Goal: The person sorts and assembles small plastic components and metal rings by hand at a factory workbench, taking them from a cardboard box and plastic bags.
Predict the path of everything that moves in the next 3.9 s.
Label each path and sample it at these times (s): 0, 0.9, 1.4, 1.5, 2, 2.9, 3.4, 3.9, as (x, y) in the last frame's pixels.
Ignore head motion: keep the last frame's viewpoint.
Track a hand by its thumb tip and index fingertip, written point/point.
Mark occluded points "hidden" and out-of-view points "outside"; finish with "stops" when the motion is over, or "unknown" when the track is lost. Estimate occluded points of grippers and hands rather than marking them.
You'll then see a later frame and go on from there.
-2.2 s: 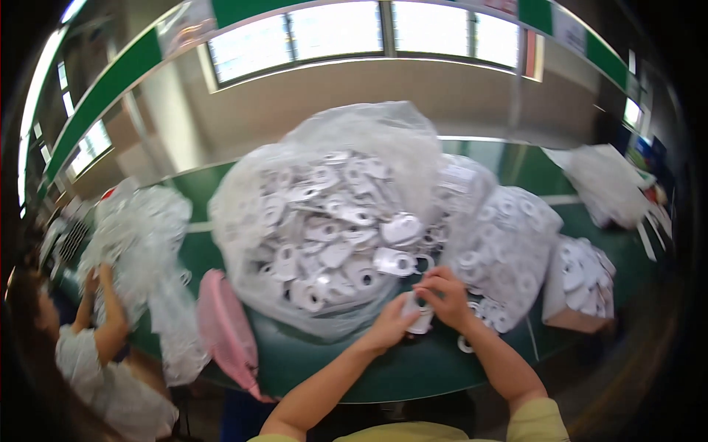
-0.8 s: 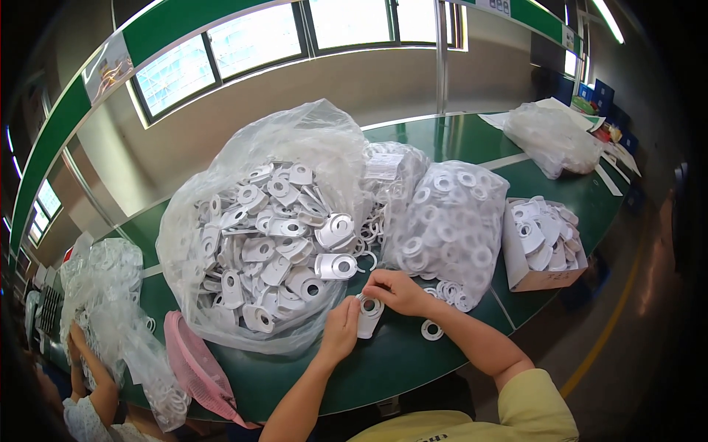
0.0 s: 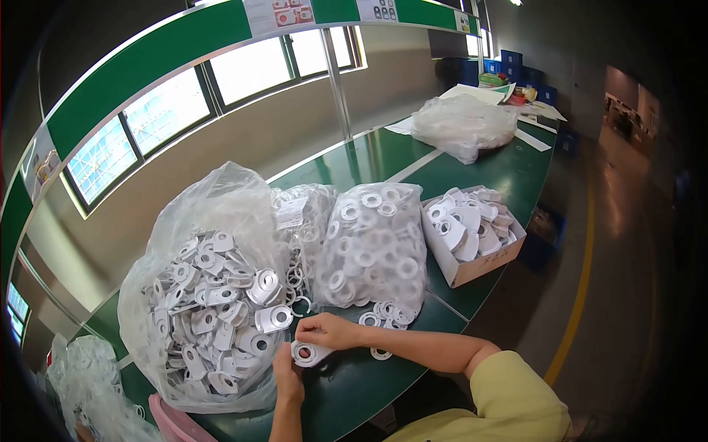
white plastic plate with round hole: (309, 352) (303, 336) (303, 336) (306, 333) (468, 179) hidden hidden hidden
cardboard box of white plastic parts: (472, 234) (472, 234) (472, 234) (472, 234) (472, 234) (469, 234) (483, 246) (493, 255)
left hand: (285, 345)/(296, 344) (313, 346)/(309, 339) (311, 346)/(309, 340) (316, 348)/(316, 342) (323, 350)/(321, 344) (349, 331)/(358, 328) (433, 245)/(436, 257) (430, 252)/(441, 258)
right hand: (301, 337)/(302, 337) (295, 326)/(300, 331) (300, 325)/(304, 326) (301, 318)/(305, 319) (470, 165)/(474, 161) (508, 219)/(496, 221) (517, 248)/(507, 241) (538, 259)/(525, 250)

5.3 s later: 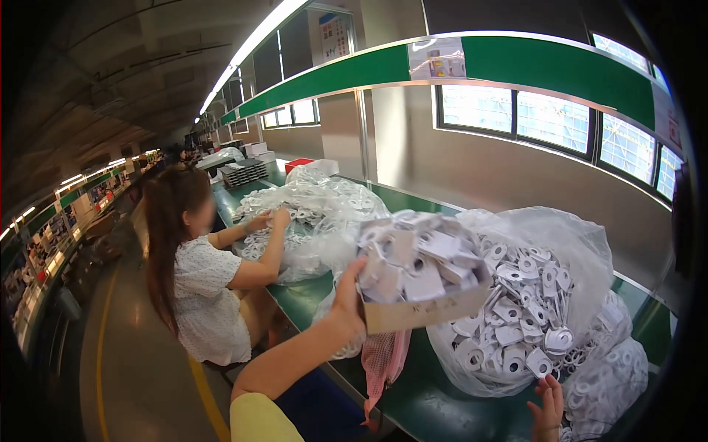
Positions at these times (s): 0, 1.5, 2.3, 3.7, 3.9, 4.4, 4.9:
cardboard box of white plastic parts: (421, 271) (322, 242) (332, 237) hidden hidden hidden hidden
white plastic plate with round hole: (539, 362) (539, 362) (539, 362) (508, 384) (510, 382) (513, 381) (520, 391)
thin white ring: (552, 372) (552, 372) (552, 372) (552, 372) (552, 372) (551, 381) (551, 389)
left hand: (370, 263)/(391, 268) (285, 245)/(296, 242) (372, 245)/(382, 241) (513, 376)/(516, 374) (513, 373)/(515, 369) (517, 376)/(520, 374) (517, 400)/(526, 383)
right hand: (549, 391)/(548, 378) (541, 396)/(538, 391) (540, 422)/(541, 413) (528, 388)/(531, 382) (538, 381)/(544, 377) (587, 375)/(584, 373) (559, 381)/(554, 382)

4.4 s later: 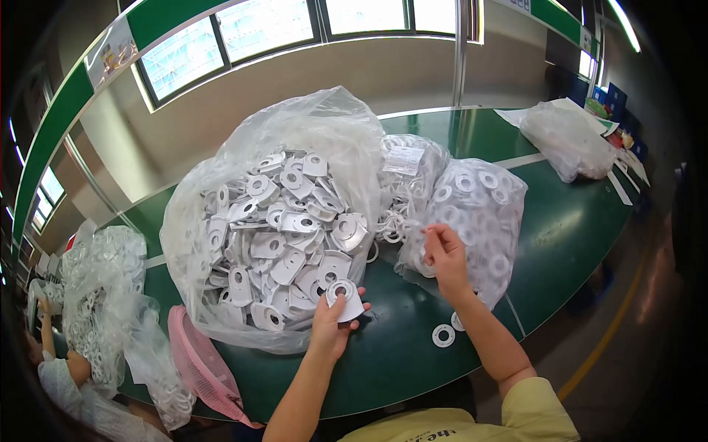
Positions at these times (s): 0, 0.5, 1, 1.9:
white plastic plate with round hole: (345, 301) (362, 302) (372, 305) (379, 324)
thin white ring: (389, 268) (397, 275) (373, 295) (382, 314)
flat white plastic washer: (341, 293) (362, 293) (372, 297) (382, 315)
left hand: (343, 294)/(348, 287) (367, 313)/(363, 288) (376, 318)/(372, 290) (374, 312)/(377, 308)
right hand: (428, 236)/(422, 236) (399, 263)/(394, 265) (377, 286)/(379, 285) (377, 303)/(385, 300)

